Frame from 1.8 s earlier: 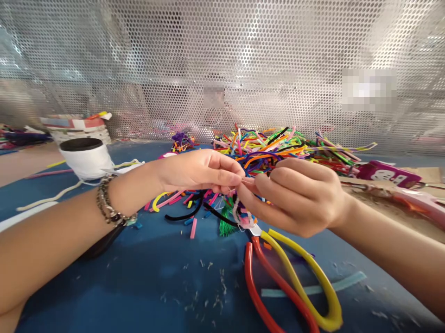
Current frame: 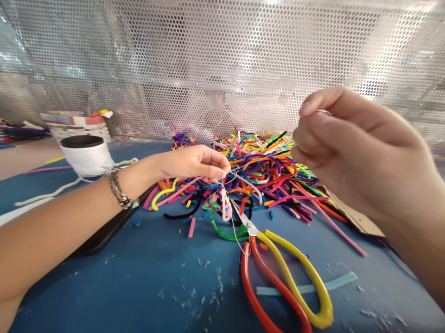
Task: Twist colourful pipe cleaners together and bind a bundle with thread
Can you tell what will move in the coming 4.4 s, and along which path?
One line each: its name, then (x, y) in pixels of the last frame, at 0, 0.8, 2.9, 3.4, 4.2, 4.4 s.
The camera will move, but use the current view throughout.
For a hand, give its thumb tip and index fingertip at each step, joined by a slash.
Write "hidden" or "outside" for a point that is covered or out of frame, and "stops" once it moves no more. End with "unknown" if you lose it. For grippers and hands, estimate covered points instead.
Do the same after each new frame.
multicoloured pipe cleaner ornament with thread, bead loop and green tassel: (220, 203) (232, 166) (238, 214) stops
white paper tissue: (138, 170) (138, 170) (138, 170) (138, 170) (141, 151) (134, 147)
left hand: (226, 181)/(220, 181) (202, 113)/(188, 124) unknown
right hand: (305, 125)/(297, 127) (283, 144)/(297, 158) unknown

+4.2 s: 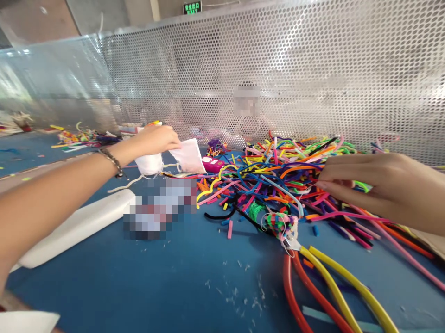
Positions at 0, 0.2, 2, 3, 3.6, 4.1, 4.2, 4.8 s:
white paper tissue: (189, 156) (186, 153) (162, 157) (158, 155) stops
left hand: (180, 146)/(175, 149) (181, 144)/(171, 148) (167, 138)/(160, 143) (163, 137)/(157, 142) (160, 137)/(158, 139) (162, 136)/(159, 140) (166, 136)/(161, 139) (165, 129)/(165, 132)

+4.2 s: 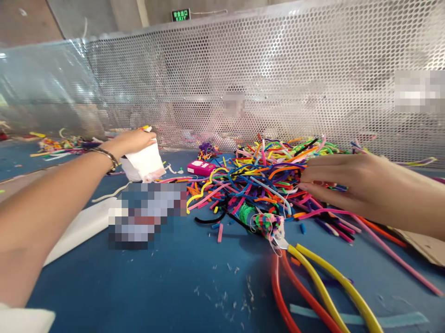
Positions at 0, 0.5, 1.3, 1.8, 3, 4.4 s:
multicoloured pipe cleaner ornament with thread, bead loop and green tassel: (266, 223) (266, 223) (268, 223) (258, 222) (289, 218) (255, 208)
white paper tissue: (146, 162) (145, 160) (171, 181) stops
left hand: (154, 141)/(150, 144) (152, 134)/(153, 137) (281, 243)/(289, 227) (254, 218)/(252, 218) (298, 241)/(292, 212) (259, 176)/(262, 189)
right hand: (303, 188)/(309, 199) (306, 188)/(315, 199) (306, 194)/(308, 202) (297, 184)/(302, 197) (300, 161)/(303, 174) (258, 210)/(249, 200)

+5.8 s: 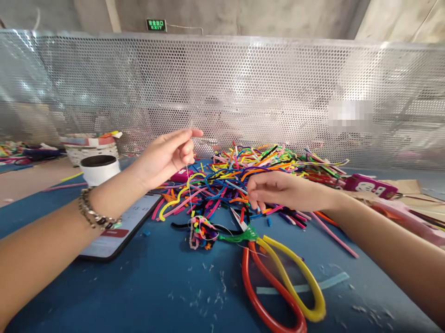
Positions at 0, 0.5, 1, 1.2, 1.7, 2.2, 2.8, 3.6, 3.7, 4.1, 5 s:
multicoloured pipe cleaner ornament with thread, bead loop and green tassel: (204, 232) (202, 233) (200, 230) (198, 230) (203, 230) (226, 226) (228, 208) (194, 236) (195, 235) (215, 245) (221, 234)
left hand: (190, 135)/(202, 136) (187, 137)/(197, 142) (192, 142)/(201, 148) (193, 141)/(201, 147) (186, 135)/(194, 141) (185, 135)/(193, 142) (181, 136)/(189, 144) (236, 220)/(245, 223) (235, 215)/(239, 230) (219, 166)/(222, 185) (214, 159)/(228, 167)
right hand: (250, 197)/(256, 207) (225, 231)/(222, 234) (215, 230)/(218, 235) (208, 237)/(203, 232) (213, 226)/(217, 234) (251, 172)/(248, 189) (292, 149)/(304, 172) (312, 120)/(318, 124) (312, 116)/(315, 120) (279, 144)/(277, 143) (220, 201)/(222, 221)

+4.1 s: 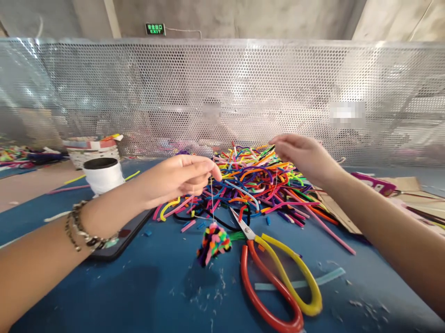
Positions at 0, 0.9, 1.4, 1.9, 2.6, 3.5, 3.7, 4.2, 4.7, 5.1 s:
multicoloured pipe cleaner ornament with thread, bead loop and green tassel: (213, 243) (218, 232) (242, 225) (245, 219) (258, 214) (257, 218) (247, 219) (239, 221) (258, 215) (245, 209)
left hand: (216, 167)/(219, 185) (211, 160)/(224, 168) (212, 153)/(220, 150) (195, 133)/(198, 134) (208, 149)/(179, 175) (245, 217)/(241, 204) (252, 228)/(250, 219) (244, 211)/(243, 214) (243, 219)/(244, 225) (234, 197)/(234, 210)
right hand: (275, 144)/(273, 144) (218, 201)/(220, 220) (247, 165)/(243, 178) (252, 159)/(248, 171) (251, 163)/(247, 173) (256, 158)/(250, 169) (253, 160)/(248, 172) (256, 157)/(251, 170) stops

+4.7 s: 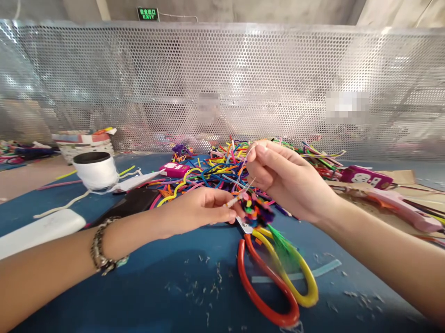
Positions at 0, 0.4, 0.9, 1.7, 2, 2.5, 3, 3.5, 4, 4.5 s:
multicoloured pipe cleaner ornament with thread, bead loop and green tassel: (256, 209) (242, 203) (251, 221) (239, 145) (221, 144) (218, 153) (225, 159) (223, 160) (222, 191) (219, 163)
left hand: (240, 214)/(242, 220) (231, 191)/(231, 204) (241, 207)/(244, 203) (220, 112)/(220, 115) (212, 111)/(211, 115) (214, 118)/(214, 125) (221, 127)/(221, 137) (215, 139)/(211, 144) (231, 185)/(228, 185) (230, 164)/(227, 163)
right hand: (256, 146)/(252, 163) (255, 146)/(251, 161) (251, 152)/(243, 164) (273, 131)/(269, 137) (282, 128)/(281, 132) (280, 128)/(279, 134) (291, 122)/(289, 126) (297, 120)/(296, 123) (300, 110)/(301, 120) (323, 102)/(331, 109)

